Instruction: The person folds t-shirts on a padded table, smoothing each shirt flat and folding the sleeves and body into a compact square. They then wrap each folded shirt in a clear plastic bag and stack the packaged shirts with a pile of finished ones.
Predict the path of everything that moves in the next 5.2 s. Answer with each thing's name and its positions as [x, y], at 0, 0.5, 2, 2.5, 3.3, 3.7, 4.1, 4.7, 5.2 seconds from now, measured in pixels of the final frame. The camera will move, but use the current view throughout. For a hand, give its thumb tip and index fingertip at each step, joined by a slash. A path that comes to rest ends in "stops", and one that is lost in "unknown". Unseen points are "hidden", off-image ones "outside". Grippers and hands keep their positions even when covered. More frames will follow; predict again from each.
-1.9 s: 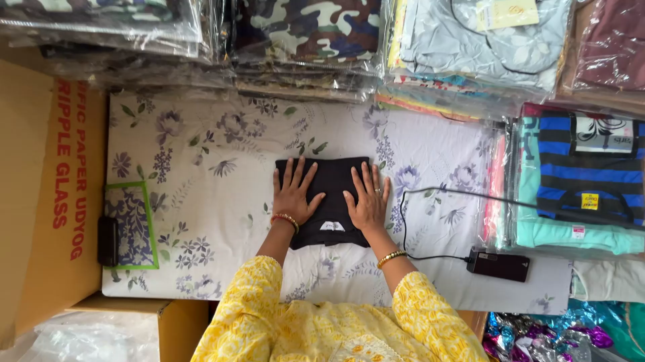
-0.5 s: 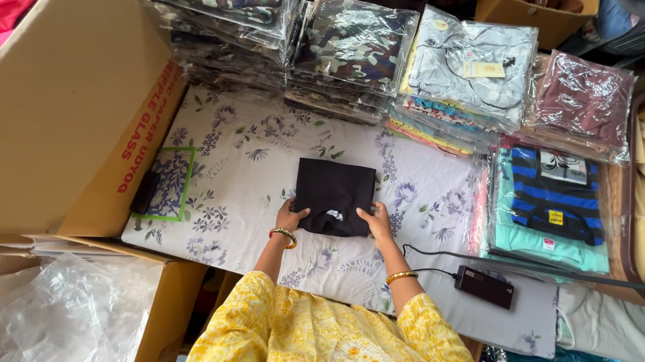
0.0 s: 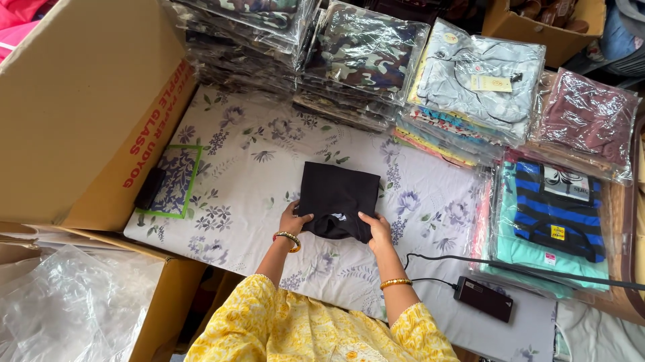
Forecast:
black t-shirt: [339, 200] [347, 194] [337, 193] [352, 197] [381, 202] [339, 219] [334, 224] [336, 219] [333, 196]
clear plastic bag: hidden hidden [85, 299] [256, 185] [299, 172] [298, 167] [301, 168] [314, 150] [327, 159]
left hand: [312, 216]/[302, 200] [346, 218]/[337, 192] [131, 276]/[120, 270] [287, 208]/[280, 179] [321, 207]/[319, 179] [307, 219]/[313, 199] [315, 195]/[310, 191] [325, 186]/[335, 184] [341, 220]/[359, 205]
right hand: [360, 214]/[364, 209] [349, 213]/[354, 199] [334, 220]/[349, 197] [351, 221]/[366, 199] [377, 227]/[396, 209] [357, 244]/[361, 223] [359, 250]/[356, 227] [347, 238]/[349, 208] [343, 229]/[354, 206]

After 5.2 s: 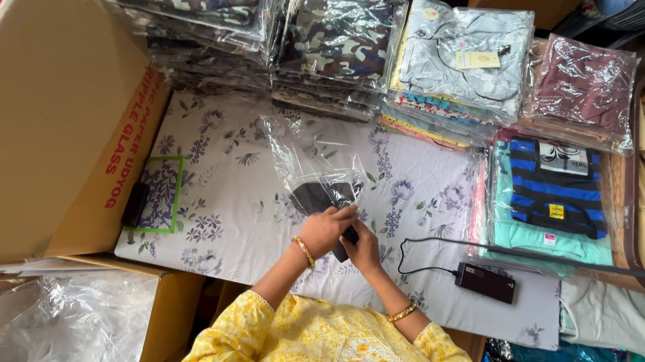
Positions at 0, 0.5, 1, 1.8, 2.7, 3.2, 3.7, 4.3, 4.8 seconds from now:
black t-shirt: [328, 204] [327, 196] [330, 198] [339, 199] [342, 195] [343, 195] [344, 195] [342, 199] [338, 196]
clear plastic bag: [315, 169] [319, 169] [332, 180] [342, 200] [343, 199] [345, 198] [346, 202] [343, 210] [339, 203]
left hand: [337, 231]/[354, 214] [349, 245]/[369, 217] [361, 241]/[384, 224] [362, 264]/[378, 243] [346, 275]/[357, 258] [347, 265]/[357, 248] [341, 261]/[350, 245] [311, 238]/[300, 227] [301, 238]/[299, 236]
right hand: [341, 238]/[350, 214] [345, 238]/[347, 224] [344, 230]/[349, 205] [353, 224]/[355, 204] [331, 238]/[324, 215] [321, 231]/[318, 205] [354, 240]/[367, 214] [382, 224]/[388, 204] [384, 235]/[389, 220]

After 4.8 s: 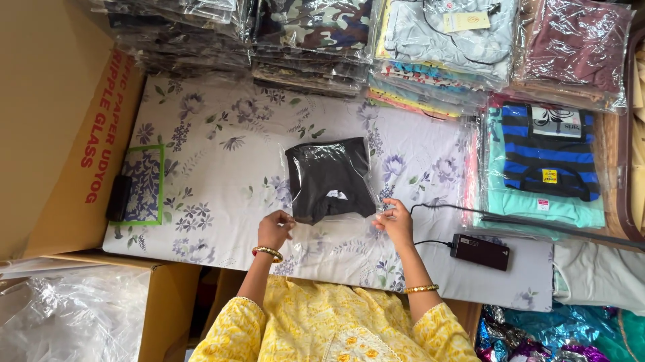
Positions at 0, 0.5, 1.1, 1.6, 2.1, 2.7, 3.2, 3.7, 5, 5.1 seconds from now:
black t-shirt: [330, 180] [329, 180] [330, 188] [326, 188] [326, 188] [326, 188] [326, 188] [324, 195] [332, 200] [346, 194]
clear plastic bag: [331, 187] [330, 184] [330, 191] [326, 191] [326, 191] [326, 191] [326, 191] [324, 196] [331, 200] [346, 194]
left hand: [293, 226]/[291, 225] [291, 219]/[279, 207] [294, 223]/[277, 201] [319, 184]/[317, 161] [327, 183]/[324, 159] [327, 179]/[325, 156] [276, 227]/[275, 228] [288, 219]/[282, 220] [296, 216]/[286, 200] [310, 210]/[300, 192]
right hand: [378, 218]/[382, 203] [375, 210]/[390, 199] [370, 221]/[386, 200] [338, 187]/[343, 162] [331, 183]/[332, 158] [331, 181]/[332, 155] [382, 217]/[391, 208] [367, 217]/[373, 203] [368, 210]/[378, 187] [384, 205]/[393, 181]

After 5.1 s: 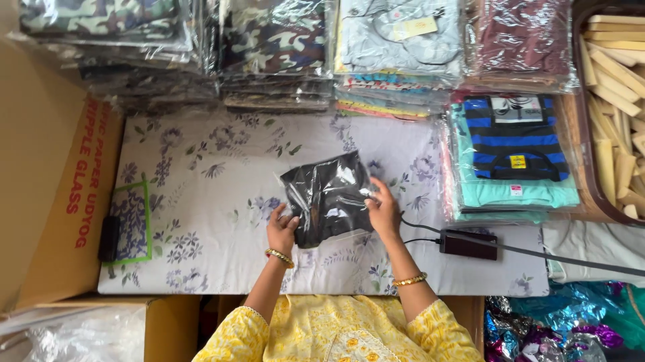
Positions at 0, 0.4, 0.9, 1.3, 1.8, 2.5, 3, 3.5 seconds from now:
black t-shirt: [329, 199] [471, 153] [520, 142] stops
clear plastic bag: [329, 199] [471, 153] [520, 142] stops
left hand: [297, 219]/[285, 204] [415, 169]/[409, 144] [471, 162]/[457, 130] [468, 163]/[467, 125] [458, 159]/[459, 131] [244, 245]/[242, 234] outside unknown
right hand: [366, 204]/[370, 180] [519, 176]/[540, 151] [513, 143]/[553, 126] [512, 122]/[550, 105] [512, 124]/[545, 107] [329, 246]/[332, 212] [326, 246]/[331, 214] [302, 249]/[316, 214]

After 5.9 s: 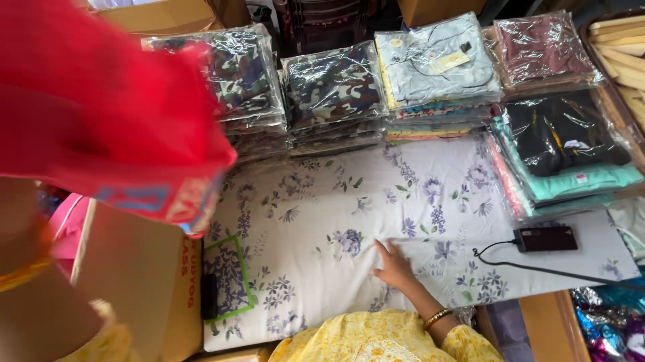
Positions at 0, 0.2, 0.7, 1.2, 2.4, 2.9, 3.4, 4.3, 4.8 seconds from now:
red t-shirt: [116, 116] [345, 165] [443, 196] [394, 200] [362, 192] [360, 192] [361, 186] [372, 158] [362, 211]
left hand: outside/[83, 157] [320, 133]/[353, 133] [414, 191]/[437, 174] [409, 180]/[424, 161] [299, 183]/[290, 170] [317, 218]/[311, 204] [288, 209]/[285, 202] [298, 164]/[297, 163] [299, 262]/[301, 255]
right hand: [370, 273]/[374, 238] [361, 258]/[373, 211] [484, 166]/[490, 156] [403, 215]/[405, 200] [430, 183]/[436, 171] [416, 226]/[418, 212] [453, 195]/[454, 189] [457, 142]/[458, 137] [448, 224]/[449, 222]

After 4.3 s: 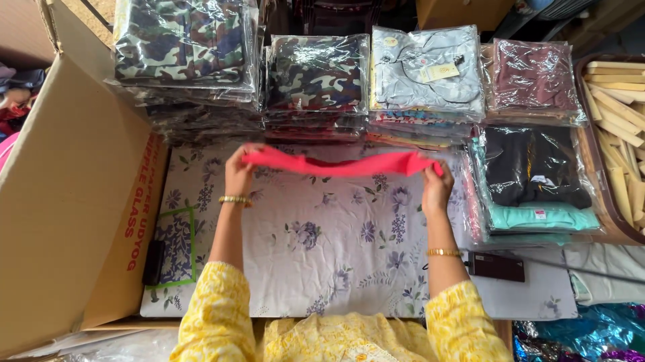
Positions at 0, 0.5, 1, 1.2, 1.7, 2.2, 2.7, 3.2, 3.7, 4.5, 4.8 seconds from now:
red t-shirt: [341, 165] [326, 215] [330, 220] [328, 218] [335, 224] [329, 219] [329, 219] [338, 220] [330, 225] [336, 227] [324, 227]
left hand: [259, 158]/[257, 158] [251, 255]/[254, 249] [255, 252]/[255, 249] [265, 252]/[256, 248] [266, 260]/[257, 245] [320, 274]/[320, 249] [271, 237]/[267, 223] [275, 178]/[269, 166] [262, 201]/[264, 197] [264, 201]/[262, 195] [285, 208]/[282, 192]
right hand: [427, 166]/[428, 162] [406, 244]/[409, 242] [407, 252]/[411, 252] [404, 252]/[412, 253] [412, 261]/[421, 255] [342, 276]/[346, 246] [392, 237]/[400, 223] [397, 182]/[395, 170] [409, 205]/[407, 201] [406, 198]/[408, 196] [374, 203]/[379, 188]

